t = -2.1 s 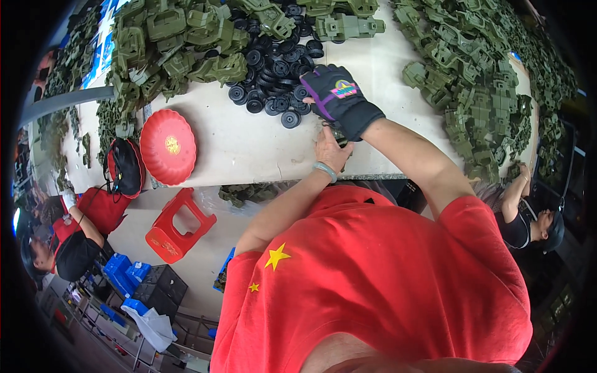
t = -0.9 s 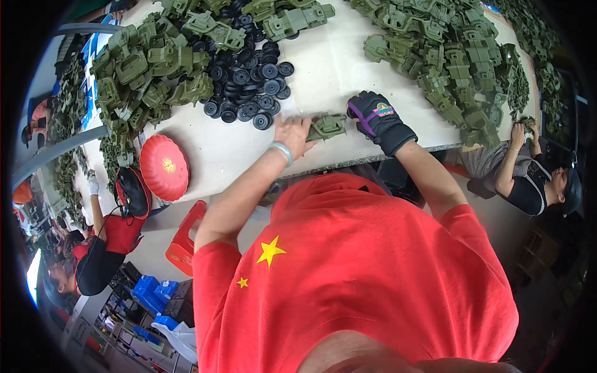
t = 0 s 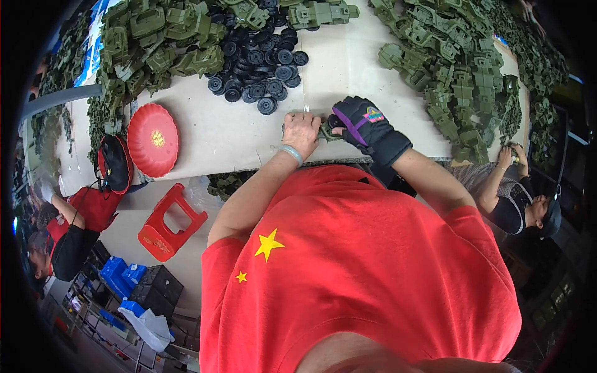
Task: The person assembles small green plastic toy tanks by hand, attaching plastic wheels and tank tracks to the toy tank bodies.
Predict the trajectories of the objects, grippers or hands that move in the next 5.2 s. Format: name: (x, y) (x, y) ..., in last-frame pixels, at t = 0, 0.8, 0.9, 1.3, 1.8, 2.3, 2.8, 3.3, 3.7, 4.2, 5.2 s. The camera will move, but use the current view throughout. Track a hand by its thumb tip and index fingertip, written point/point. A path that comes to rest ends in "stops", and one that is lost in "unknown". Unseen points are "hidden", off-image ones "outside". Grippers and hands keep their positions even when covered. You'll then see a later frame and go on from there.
black plastic wheel: (335, 121) hidden hidden hidden (325, 105) hidden hidden hidden hidden hidden hidden
black plastic wheel: (300, 58) (300, 58) (300, 58) (300, 58) (300, 58) (338, 76) (351, 86) (338, 119) hidden hidden hidden
left hand: (313, 140)/(316, 122) (316, 147)/(314, 130) (316, 147)/(314, 130) (317, 147)/(315, 129) (324, 140)/(308, 122) (317, 130)/(316, 124) (326, 151)/(311, 112) (327, 149)/(311, 109) (326, 149)/(313, 119) (329, 151)/(317, 128) (328, 142)/(307, 121)
right hand: (336, 133)/(338, 118) (323, 120)/(324, 108) (322, 126)/(319, 111) (317, 126)/(318, 114) (312, 69)/(310, 53) (340, 77)/(340, 71) (354, 99)/(353, 85) (342, 131)/(337, 109) (320, 119)/(315, 109) (317, 114)/(315, 105) (290, 80)/(286, 62)

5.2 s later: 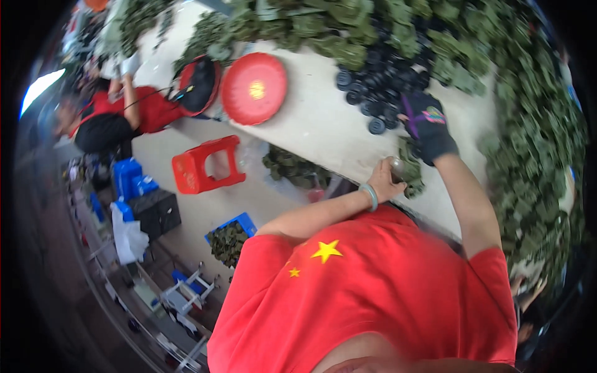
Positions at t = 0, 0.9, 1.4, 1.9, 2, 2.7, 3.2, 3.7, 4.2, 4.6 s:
green toy vehicle body: (409, 168) (407, 174) (409, 175) (409, 176) (409, 176) (328, 173) (278, 183) hidden hidden hidden
black plastic wheel: hidden (430, 177) (429, 175) (399, 166) (393, 165) (349, 154) hidden hidden hidden hidden
left hand: (400, 183)/(392, 156) (394, 180)/(396, 164) (398, 179)/(403, 159) (398, 181)/(403, 166) (398, 180)/(403, 167) (325, 182)/(326, 166) (274, 177)/(284, 178) (313, 189)/(308, 186) (312, 116)/(311, 105) outside
right hand: (401, 114)/(405, 97) (430, 188)/(434, 170) (432, 178)/(437, 163) (418, 164)/(420, 151) (422, 161)/(425, 152) (429, 151)/(428, 150) (423, 177)/(422, 172) (415, 185)/(414, 181) (422, 190)/(422, 184) (417, 184)/(417, 177)

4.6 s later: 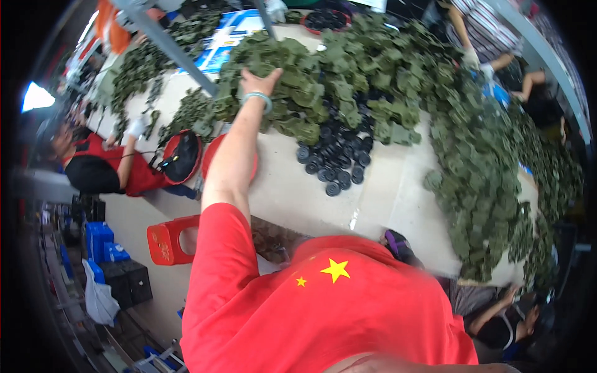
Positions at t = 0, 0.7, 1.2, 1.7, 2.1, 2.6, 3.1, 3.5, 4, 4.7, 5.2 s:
green toy vehicle body: (261, 67) (276, 143) (361, 211) (373, 206) (374, 229) (376, 232) (375, 232) (374, 234) (374, 236) (373, 224) (368, 220)
black plastic wheel: hidden (364, 160) (391, 196) (401, 217) (398, 222) (394, 225) (395, 231) (393, 234) (391, 235) (387, 236) (385, 240)
left hand: (281, 69)/(242, 69) (283, 170)/(263, 147) (352, 232)/(351, 205) (365, 227)/(363, 198) (355, 237)/(373, 219) (358, 242)/(373, 223) (358, 241)/(377, 223) (361, 237)/(370, 223) (366, 234)/(371, 227) (360, 218)/(375, 208) (355, 238)/(352, 225)
right hand: (380, 235)/(380, 230) (367, 163)/(375, 155) (394, 195)/(398, 194) (400, 225)/(404, 217) (398, 228)/(403, 214) (399, 232)/(398, 220) (395, 241)/(397, 228) (394, 235)/(400, 222) (391, 227)/(394, 220) (381, 197)/(382, 186) (373, 187)/(378, 175)

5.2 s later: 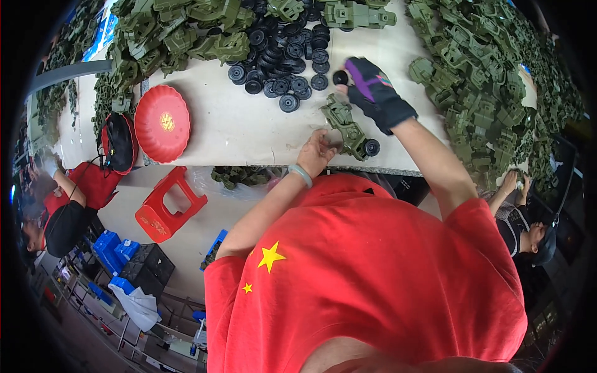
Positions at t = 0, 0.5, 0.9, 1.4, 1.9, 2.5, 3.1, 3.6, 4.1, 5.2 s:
green toy vehicle body: (345, 127) (352, 126) (352, 126) (350, 141) (352, 140) (343, 140) (349, 134) stops
black plastic wheel: (371, 147) (351, 163) (351, 163) (353, 164) (355, 167) (320, 147) hidden hidden hidden hidden
black plastic wheel: (340, 78) (376, 124) (369, 123) hidden hidden (350, 114) hidden hidden hidden hidden
black plastic wheel: (320, 82) (320, 82) (320, 82) (320, 82) (320, 82) (320, 82) (349, 93) (371, 104) (362, 124) (362, 127)
left hand: (334, 152)/(327, 136) (360, 148)/(339, 114) (360, 149)/(342, 110) (361, 152)/(344, 118) (362, 153)/(344, 115) (340, 132)/(344, 129) (347, 155)/(343, 117) (339, 159)/(340, 117) (337, 149)/(339, 123) (340, 149)/(338, 119)
right hand: (341, 89)/(344, 72) (375, 134)/(381, 123) (369, 135)/(369, 114) (346, 124)/(339, 112) (344, 108)/(347, 101) (370, 107)/(363, 109) (328, 87)/(323, 72) (377, 103)/(374, 93) (367, 122)/(366, 115) (361, 111)/(361, 98)

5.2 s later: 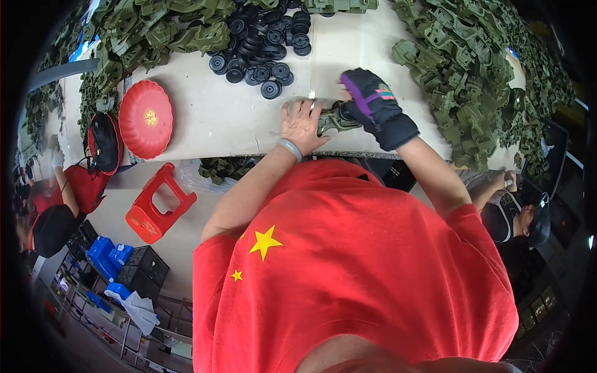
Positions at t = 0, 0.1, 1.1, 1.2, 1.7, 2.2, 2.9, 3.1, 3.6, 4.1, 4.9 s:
green toy vehicle body: (330, 119) (331, 120) (328, 121) (327, 122) (325, 119) (325, 120) (337, 111) (340, 112) (340, 116) (338, 113) (341, 120)
black plastic wheel: (346, 112) hidden hidden hidden hidden (350, 130) (350, 133) (354, 134) (347, 140) (340, 142) (341, 143)
black plastic wheel: hidden hidden hidden hidden hidden hidden (365, 95) (366, 95) (359, 97) (359, 100) (349, 95)
left hand: (324, 135)/(322, 105) (325, 135)/(321, 108) (325, 133)/(320, 114) (324, 132)/(320, 114) (324, 133)/(320, 113) (316, 137)/(312, 107) (348, 123)/(336, 83) (354, 135)/(332, 91) (345, 139)/(339, 88) (343, 140)/(327, 92) (350, 148)/(336, 98)
right hand: (344, 94)/(343, 82) (334, 99)/(331, 88) (324, 99)/(325, 87) (323, 107)/(326, 95) (330, 98)/(331, 89) (304, 78)/(300, 58) (366, 95)/(369, 84) (366, 104)/(369, 95) (363, 106)/(355, 86) (360, 107)/(363, 83) (346, 79)/(349, 73)

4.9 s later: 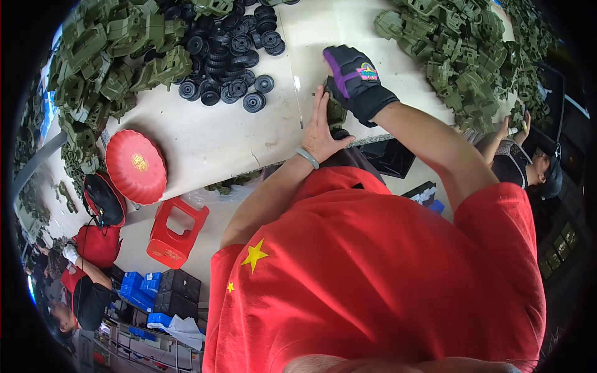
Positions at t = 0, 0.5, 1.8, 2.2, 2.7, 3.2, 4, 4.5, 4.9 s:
green toy vehicle body: (335, 112) (323, 112) hidden hidden hidden hidden hidden hidden hidden
black plastic wheel: (340, 136) (326, 138) hidden hidden hidden hidden hidden hidden hidden
green toy vehicle body: hidden hidden hidden hidden hidden (338, 109) (341, 127) (319, 147) (302, 151)
black plastic crate: (387, 157) (387, 157) (387, 157) (387, 157) (387, 157) (387, 157) (387, 157) (387, 157) (388, 143)
left hand: (352, 139)/(324, 90) (328, 127)/(308, 90) (248, 175)/(239, 182) (275, 173)/(273, 164) (347, 148)/(365, 136) (330, 139)/(364, 131) (310, 164)/(343, 157) (325, 147)/(319, 136) (308, 157)/(298, 144)
right hand: (330, 69)/(332, 61) (360, 53)/(352, 53) (352, 175)/(349, 171) (344, 178)/(344, 174) (346, 146)/(347, 143) (332, 110)/(337, 113) (340, 146)/(340, 137) (360, 146)/(364, 139) (357, 152)/(363, 142)

